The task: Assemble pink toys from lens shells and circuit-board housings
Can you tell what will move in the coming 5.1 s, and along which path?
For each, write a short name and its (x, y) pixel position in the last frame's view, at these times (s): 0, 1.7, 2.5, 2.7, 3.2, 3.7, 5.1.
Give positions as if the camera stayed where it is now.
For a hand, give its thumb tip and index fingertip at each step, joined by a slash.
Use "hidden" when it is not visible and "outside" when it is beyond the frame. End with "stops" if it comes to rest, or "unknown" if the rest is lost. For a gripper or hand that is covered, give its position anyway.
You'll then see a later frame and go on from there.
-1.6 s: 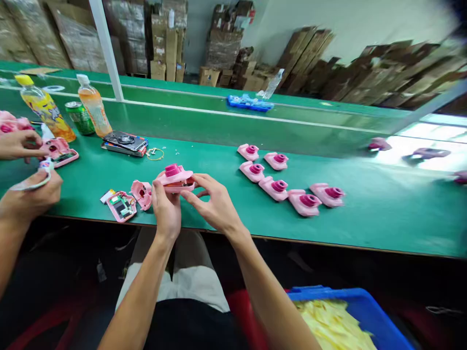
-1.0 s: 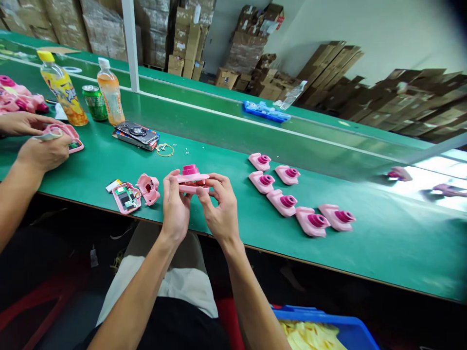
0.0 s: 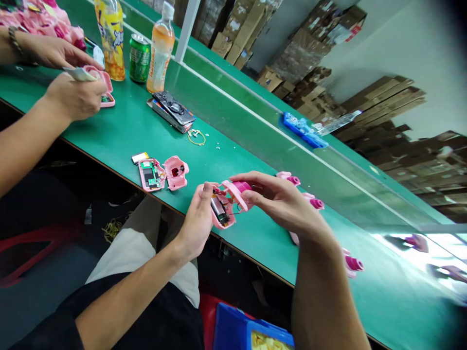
pink toy camera: (229, 201) (228, 191) (367, 264) (403, 283) stops
pink toy camera: (162, 174) (162, 174) (162, 174) (200, 186) (217, 183) (201, 197) (213, 178)
left hand: (209, 176)/(221, 186) (211, 167)/(221, 169) (149, 160)/(147, 159) (170, 174)/(167, 176) (181, 171)/(177, 165) (187, 174)/(191, 169) (192, 199)/(207, 188)
right hand: (238, 191)/(227, 181) (218, 190)/(224, 187) unknown

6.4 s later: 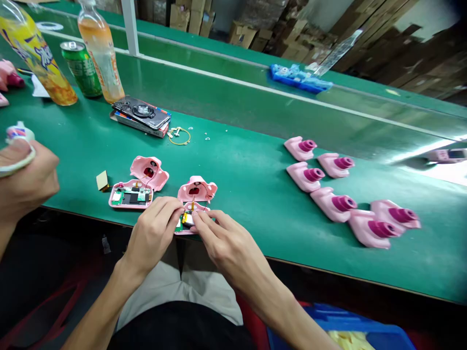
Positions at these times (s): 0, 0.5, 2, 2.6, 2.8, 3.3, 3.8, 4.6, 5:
pink toy camera: (194, 206) (192, 210) (168, 180) (195, 193) (203, 198) (320, 243) outside outside outside
pink toy camera: (137, 185) (137, 185) (137, 185) (137, 185) (137, 185) (137, 185) (137, 185) (199, 215) (197, 218)
yellow adhesive backing paper: (102, 181) (102, 181) (102, 181) (102, 181) (102, 181) (102, 181) (102, 181) (168, 194) hidden
left hand: (181, 210)/(187, 209) (181, 237)/(193, 219) (56, 189)/(80, 191) (34, 178)/(58, 193) (30, 176)/(56, 186) (224, 248)/(221, 204) (117, 185)/(106, 178) (167, 193)/(166, 189) (174, 194)/(179, 179)
right hand: (201, 227)/(189, 216) (200, 244)/(191, 237) (207, 204)/(199, 195) (215, 212)/(198, 203) (232, 215)/(216, 205) (344, 260)/(338, 249) (435, 233)/(425, 235) (207, 185)/(205, 172) (177, 179)/(168, 170)

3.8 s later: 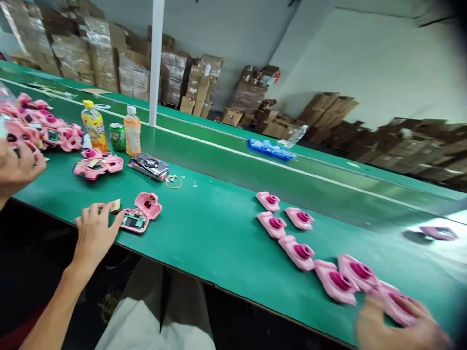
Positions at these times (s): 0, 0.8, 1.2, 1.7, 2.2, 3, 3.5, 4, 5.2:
pink toy camera: (398, 306) (387, 296) (387, 296) (387, 296) (387, 296) (387, 296) (387, 296) (387, 296) hidden
pink toy camera: (140, 213) (177, 238) (174, 237) (168, 242) (170, 247) (173, 229) (181, 228) (174, 236) (173, 232)
yellow adhesive backing paper: (115, 205) (158, 219) hidden hidden hidden (244, 307) hidden hidden hidden
left hand: (122, 209)/(114, 204) (158, 221)/(157, 217) (162, 220)/(168, 210) (166, 218)/(172, 211) (167, 216)/(172, 218) (163, 219)/(165, 210) (174, 243)/(174, 243) (173, 248)/(177, 221) (172, 251)/(179, 237)
right hand: (353, 274)/(356, 280) (185, 215)/(186, 206) (166, 209)/(161, 202) (171, 201)/(170, 199) (169, 212)/(165, 216) (239, 294)/(228, 286) unknown

